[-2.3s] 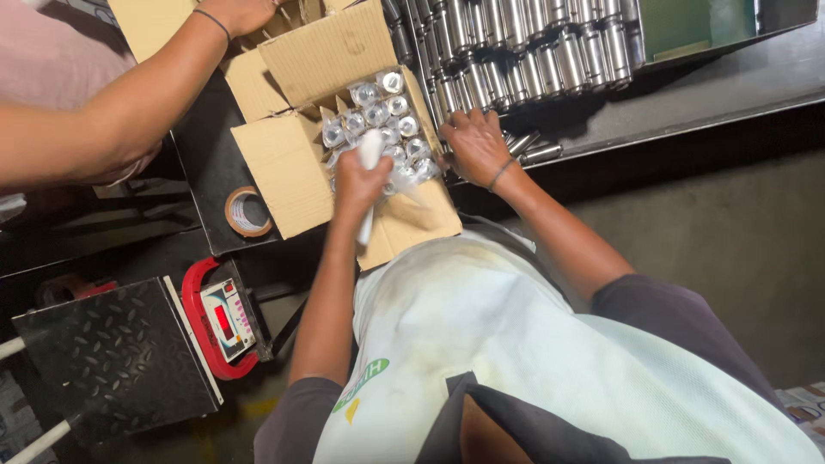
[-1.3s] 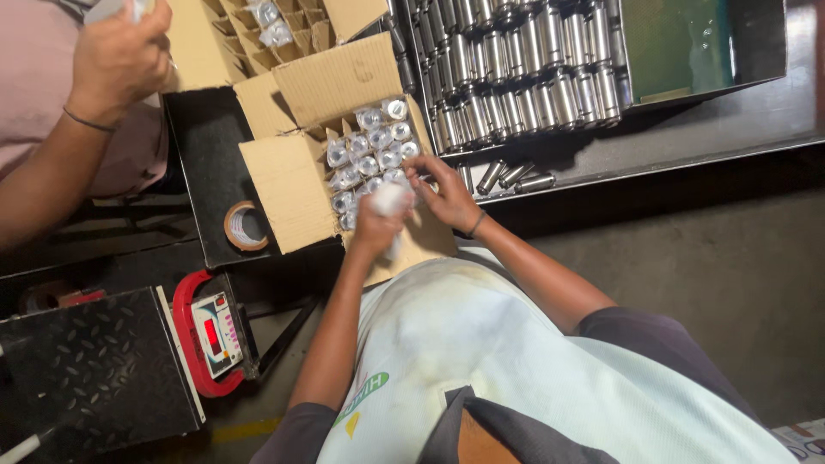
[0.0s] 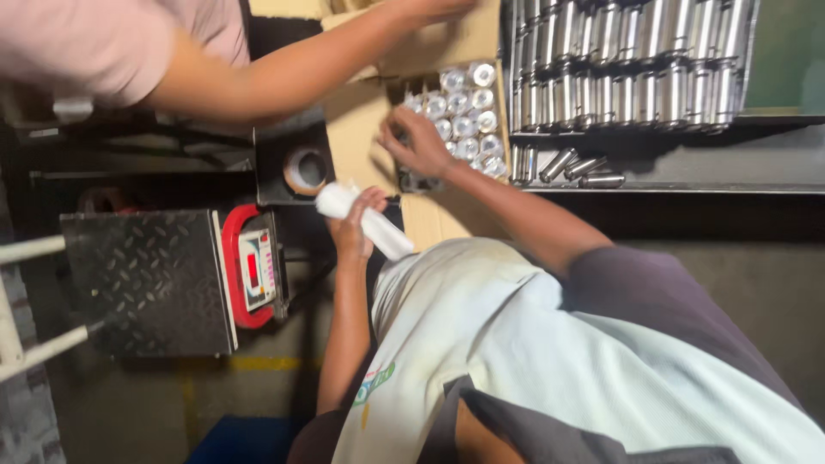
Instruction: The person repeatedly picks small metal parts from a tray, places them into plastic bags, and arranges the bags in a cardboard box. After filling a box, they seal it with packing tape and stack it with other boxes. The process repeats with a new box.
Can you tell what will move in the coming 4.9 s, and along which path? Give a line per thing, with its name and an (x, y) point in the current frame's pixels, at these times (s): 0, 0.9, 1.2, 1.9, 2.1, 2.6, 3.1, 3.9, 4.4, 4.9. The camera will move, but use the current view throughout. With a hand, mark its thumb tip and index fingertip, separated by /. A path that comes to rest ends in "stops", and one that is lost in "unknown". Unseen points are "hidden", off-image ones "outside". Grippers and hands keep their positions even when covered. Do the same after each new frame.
bundle of small plastic bags: (363, 219) (428, 149) (454, 154) (390, 223) (387, 204) (457, 176) (415, 154) (386, 211) (379, 199) (447, 172)
shiny steel cylindrical pin: hidden (594, 34) (485, 145) (405, 117) (412, 112) (412, 112) (412, 112) hidden hidden hidden
shiny steel cylindrical pin: hidden hidden hidden hidden hidden hidden (514, 78) (393, 103) (397, 111) (402, 119)
left hand: (365, 189)/(370, 181) (445, 142)/(432, 145) (471, 151)/(472, 138) (386, 190)/(389, 184) (389, 174)/(394, 168) (480, 156)/(474, 149) (441, 138)/(432, 136) (384, 175)/(388, 176) (378, 168)/(387, 159) (465, 153)/(459, 142)
right hand: (378, 142)/(388, 138) (583, 50)/(607, 53) (501, 161)/(505, 148) (409, 139)/(409, 119) (406, 129)/(404, 120) (487, 175)/(479, 135) (540, 78)/(525, 97) (396, 112)/(391, 92) (382, 147)/(382, 124) (469, 174)/(463, 138)

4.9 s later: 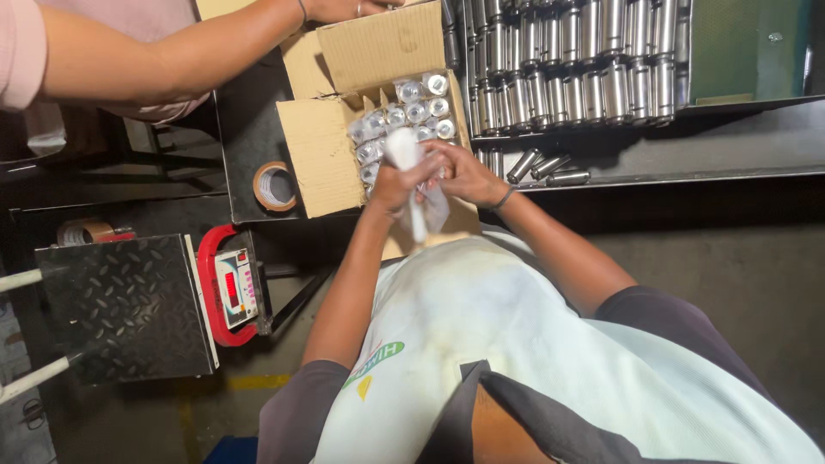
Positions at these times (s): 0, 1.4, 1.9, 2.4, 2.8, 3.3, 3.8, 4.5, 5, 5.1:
bundle of small plastic bags: (409, 178) (363, 219) (389, 170) (385, 165) (412, 175) (364, 221) (380, 184) (392, 151) (409, 167) (385, 178)
shiny steel cylindrical pin: hidden (367, 91) (355, 111) (355, 111) (355, 111) hidden hidden hidden hidden hidden
shiny steel cylindrical pin: hidden hidden hidden hidden (438, 143) (377, 81) (375, 98) stops
shiny steel cylindrical pin: hidden hidden hidden hidden hidden hidden hidden hidden (440, 136) (433, 173)
left hand: (424, 158)/(418, 148) (362, 189)/(368, 185) (418, 152)/(417, 150) (405, 150)/(395, 155) (418, 158)/(418, 154) (368, 188)/(372, 191) (375, 159)/(388, 150) (417, 155)/(408, 157) (418, 150)/(418, 138) (388, 144)/(396, 147)
right hand: (428, 178)/(420, 144) (374, 88)/(366, 75) (443, 161)/(450, 149) unknown

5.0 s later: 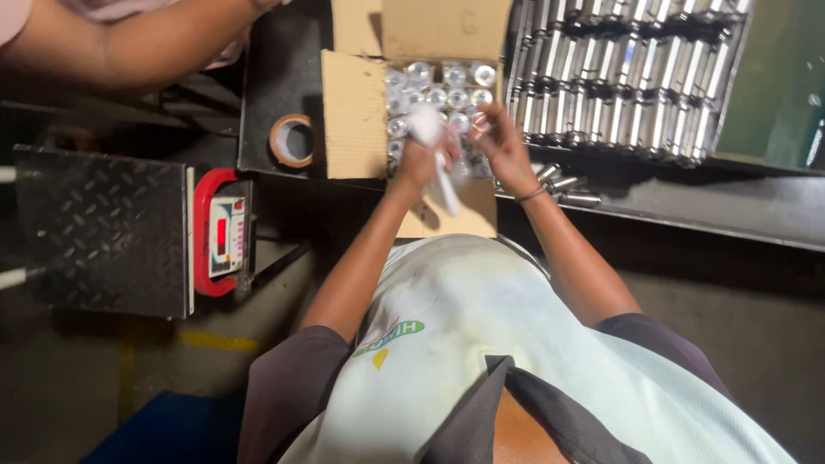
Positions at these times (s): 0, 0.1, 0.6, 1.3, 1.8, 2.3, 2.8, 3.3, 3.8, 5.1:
cardboard box with white printed outside and dividers: (438, 119) (438, 119) (438, 119) (442, 125) (444, 123) (408, 168) (407, 171) (423, 152) (424, 166) (417, 169)
roll of brown packing tape: (293, 140) (293, 140) (293, 140) (293, 140) (293, 140) (293, 140) (293, 140) (296, 142) (429, 164) (440, 104)
bundle of small plastic bags: (434, 152) (407, 158) (370, 183) (385, 152) (392, 199) (324, 148) (368, 180) (362, 200) (394, 202) (384, 202)
shiny steel cylindrical pin: (472, 129) (454, 164) (440, 75) (445, 80) hidden hidden hidden hidden hidden hidden
left hand: (448, 137)/(450, 125) (418, 125)/(424, 130) (404, 160)/(388, 160) (409, 156)/(387, 150) (406, 196)/(404, 191) (355, 170)/(293, 121) (401, 175)/(397, 145) (423, 189)/(421, 164) (422, 194)/(420, 188) (431, 198)/(409, 162)
right hand: (471, 146)/(473, 125) (460, 143)/(458, 126) (428, 84)/(439, 68) (450, 157)/(471, 114) (524, 194)/(500, 188) (456, 146)/(474, 124) (461, 193)/(483, 165) (312, 172)/(309, 150) (438, 185)/(448, 164) (426, 105)/(435, 96)

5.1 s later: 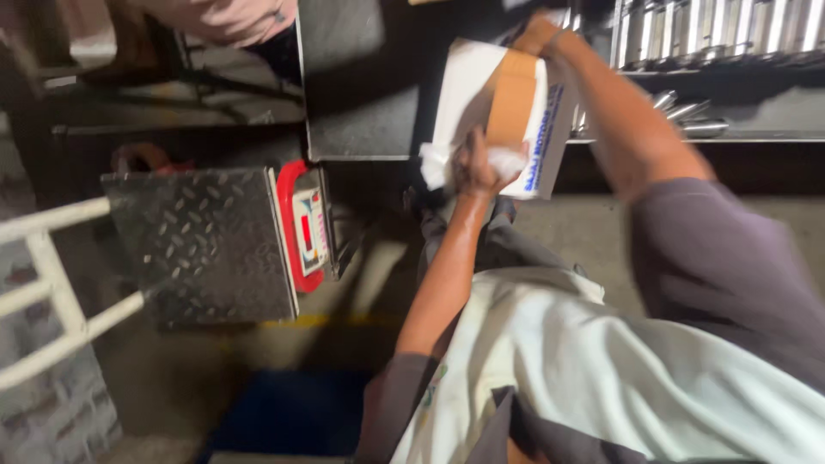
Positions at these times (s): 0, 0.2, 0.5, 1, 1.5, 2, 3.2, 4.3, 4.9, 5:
cardboard box with white printed outside and dividers: (496, 119) (500, 122) (497, 122) (502, 116) (518, 110) (292, 203) (358, 263) outside outside outside
roll of brown packing tape: (526, 35) (495, 22) (452, 88) (390, 183) (305, 132) stops
bundle of small plastic bags: (467, 164) (468, 164) (465, 214) (389, 218) (448, 196) (339, 300) hidden hidden outside outside
left hand: (521, 151)/(492, 113) (530, 163)/(488, 124) (485, 210)/(457, 204) (409, 190)/(390, 176) (448, 165)/(448, 169) (295, 273)/(302, 269) (385, 293)/(393, 285) outside outside outside
right hand: (502, 40)/(509, 26) (464, 51)/(478, 28) (452, 65)/(478, 48) (513, 135)/(510, 124) (574, 17)/(555, 18) (247, 114)/(248, 124) (272, 286)/(279, 282) outside outside outside

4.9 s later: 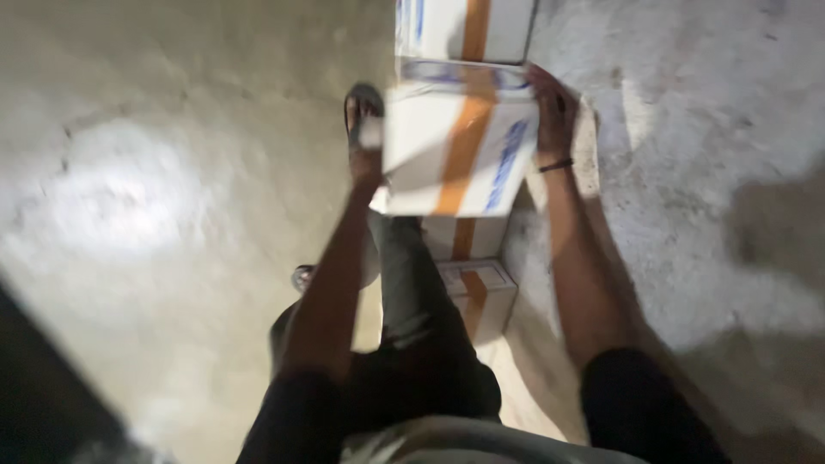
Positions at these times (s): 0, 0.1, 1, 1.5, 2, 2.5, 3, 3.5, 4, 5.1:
cardboard box with white printed outside and dividers: (458, 144) (463, 111) hidden hidden hidden hidden hidden hidden hidden hidden
bundle of small plastic bags: (373, 148) (359, 202) outside outside outside outside outside outside outside outside
left hand: (393, 140)/(378, 129) (436, 142)/(424, 125) outside outside outside outside outside outside outside outside
right hand: (523, 95)/(493, 67) (493, 115)/(477, 98) (250, 447)/(261, 432) outside outside outside outside outside outside outside

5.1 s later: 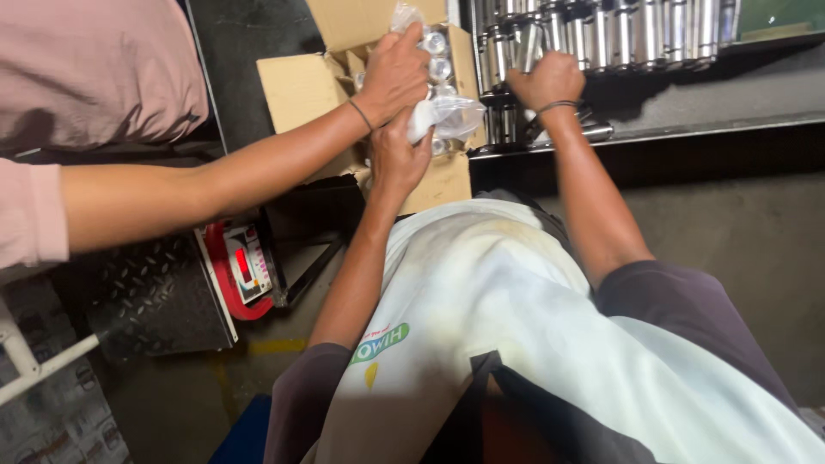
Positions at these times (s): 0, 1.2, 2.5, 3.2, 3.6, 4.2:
bundle of small plastic bags: (420, 122) (414, 166) (424, 160) (393, 181) (386, 181) (398, 157)
shiny steel cylindrical pin: (528, 49) (447, 142) hidden hidden hidden hidden
shiny steel cylindrical pin: hidden hidden (463, 173) (435, 113) (440, 119) (434, 114)
left hand: (427, 125)/(416, 101) (415, 142)/(423, 130) (440, 135)/(445, 136) (403, 148)/(404, 153) (391, 149)/(394, 156) (420, 138)/(412, 134)
right hand: (518, 68)/(540, 80) (447, 152)/(450, 146) (465, 150)/(456, 141) (448, 130)/(449, 121) (442, 114)/(451, 108) (484, 106)/(488, 97)

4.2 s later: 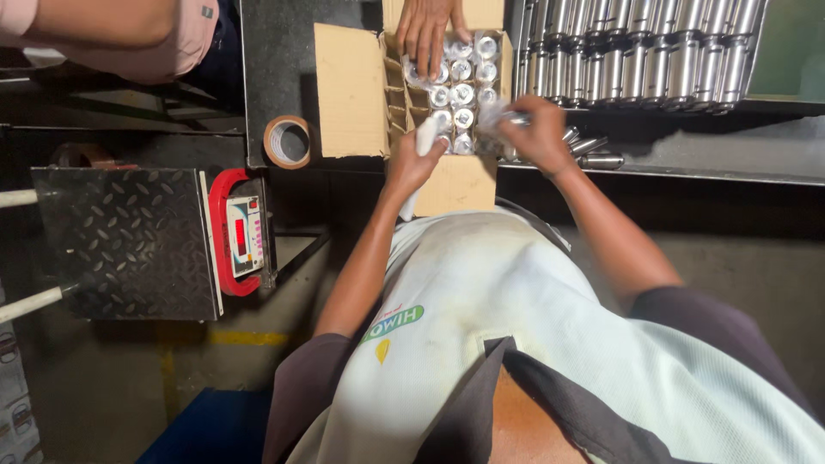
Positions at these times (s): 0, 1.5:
bundle of small plastic bags: (420, 155) (461, 106)
crumpled clear plastic bag: (498, 121) (541, 156)
left hand: (445, 140)/(437, 135) (485, 115)/(488, 101)
right hand: (512, 120)/(516, 113) (555, 154)/(553, 155)

